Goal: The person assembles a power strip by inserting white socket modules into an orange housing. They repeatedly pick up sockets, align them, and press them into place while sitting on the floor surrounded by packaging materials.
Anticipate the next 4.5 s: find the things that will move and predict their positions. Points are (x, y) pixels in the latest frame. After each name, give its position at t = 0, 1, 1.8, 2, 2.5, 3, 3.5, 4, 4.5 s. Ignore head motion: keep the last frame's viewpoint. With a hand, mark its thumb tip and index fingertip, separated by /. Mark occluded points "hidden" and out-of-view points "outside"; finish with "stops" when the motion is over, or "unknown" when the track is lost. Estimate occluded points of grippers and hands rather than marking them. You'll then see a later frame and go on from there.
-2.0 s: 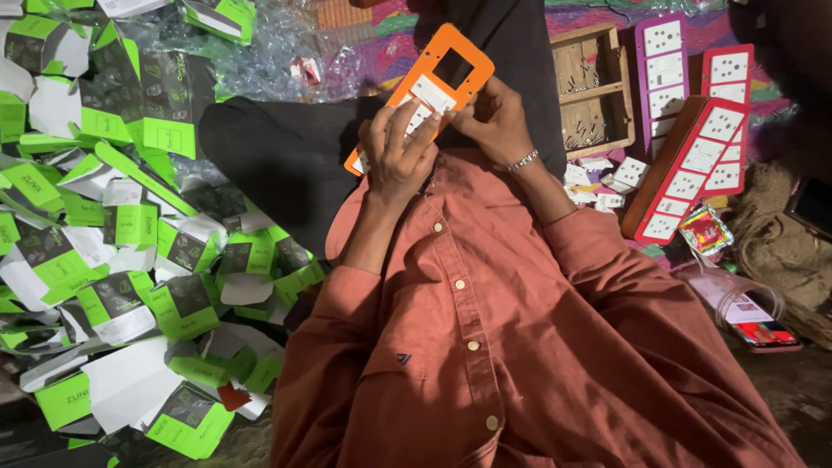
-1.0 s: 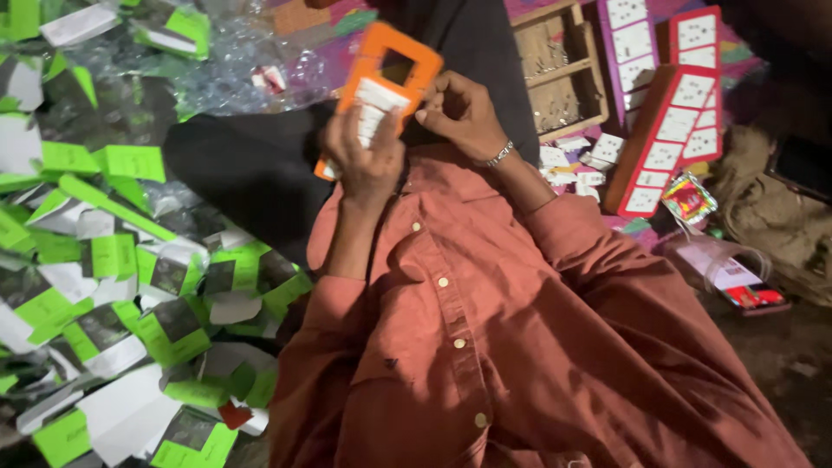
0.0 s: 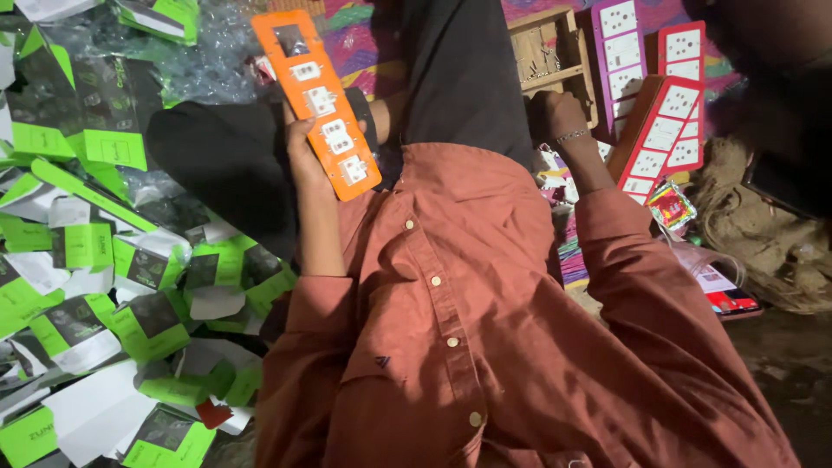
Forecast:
orange power strip faceplate: (317, 105) (374, 99) (387, 102) (383, 107) stops
left hand: (307, 122)/(302, 82) (354, 126)/(362, 72) (367, 127)/(375, 76) (365, 128)/(376, 76) (360, 130)/(371, 78) (360, 129)/(370, 78) (363, 126)/(370, 73) stops
right hand: (531, 107)/(536, 107) (564, 73)/(563, 67) (384, 89)/(382, 72) (379, 93)/(380, 77) (375, 89)/(380, 73) (378, 89)/(380, 75) (377, 81)/(381, 70) stops

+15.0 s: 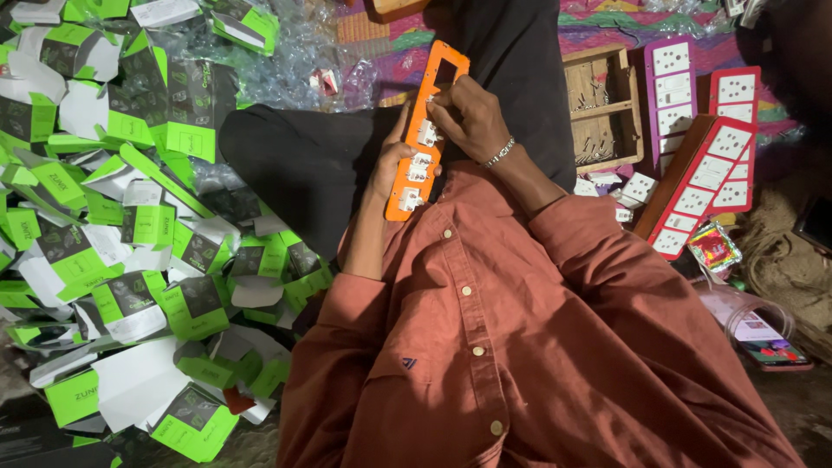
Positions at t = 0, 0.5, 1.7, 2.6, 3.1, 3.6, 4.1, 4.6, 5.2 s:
orange power strip faceplate: (425, 131) (424, 132) (416, 137) (434, 160) (434, 164) (432, 167) (433, 191) (437, 201) (430, 184)
white socket module: hidden hidden hidden (500, 152) (506, 151) (506, 163) (510, 195) (505, 198) (488, 161)
left hand: (408, 149)/(416, 95) (410, 155)/(414, 97) (425, 165)/(408, 113) (447, 186)/(458, 132) (454, 195)/(460, 140) (434, 196)/(458, 141) (434, 231)/(461, 162) (440, 241)/(476, 186) (493, 198)/(470, 139)
right hand: (433, 107)/(444, 103) (431, 104)/(437, 95) (570, 216)/(588, 189) (519, 168)/(514, 154) (504, 170)/(511, 143) (530, 173)/(528, 161) (532, 192)/(534, 188) (548, 171)/(529, 152) (480, 155)/(495, 156)

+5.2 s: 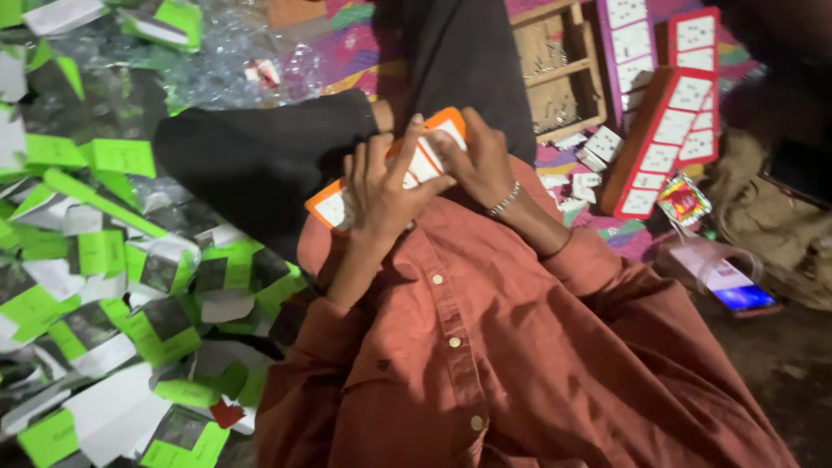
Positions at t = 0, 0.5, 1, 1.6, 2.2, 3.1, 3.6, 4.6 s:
orange power strip faceplate: (387, 170) (396, 172) (395, 172) (398, 169) (400, 167) (398, 171) (381, 141) (327, 153)
white socket module: (445, 139) (449, 141) (451, 142) (457, 140) (460, 136) (462, 142) (408, 115) (308, 93)
left hand: (454, 177)/(420, 119) (446, 169)/(427, 121) (444, 167)/(429, 121) (451, 166)/(433, 128) (451, 161)/(436, 126) (453, 178)/(437, 125) (418, 157)/(383, 97) (288, 117)/(333, 93)
right hand: (436, 133)/(452, 131) (565, 99)/(571, 90) (543, 99)/(554, 99) (526, 121)/(529, 113) (452, 137)/(453, 127) (448, 119)/(464, 106) (554, 23)/(569, 17) (541, 22)/(542, 25)

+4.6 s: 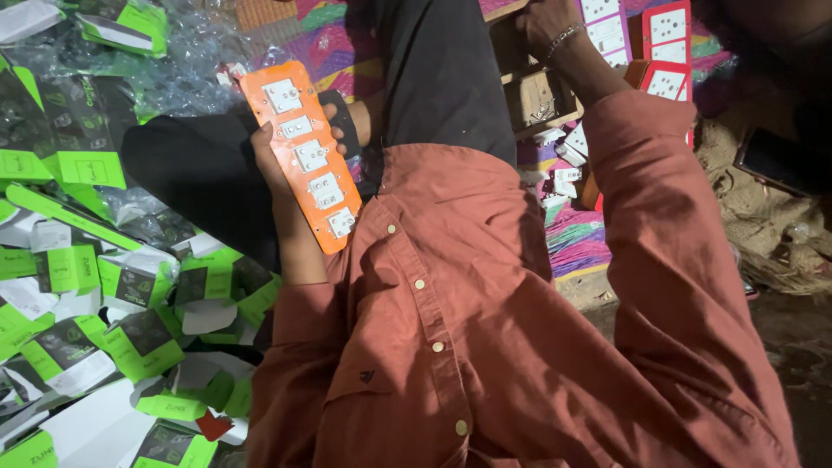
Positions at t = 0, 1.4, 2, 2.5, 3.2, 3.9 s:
orange power strip faceplate: (306, 156) (334, 139) (333, 140) stops
white socket module: (282, 95) (312, 79) (311, 80) stops
left hand: (263, 120)/(308, 94) (293, 109)/(341, 91) (289, 111)/(335, 89) stops
right hand: (518, 17)/(519, 20) (329, 75)/(336, 81) (329, 79)/(328, 70) (328, 83)/(327, 68) (361, 102)/(349, 87) (366, 78)/(342, 73)

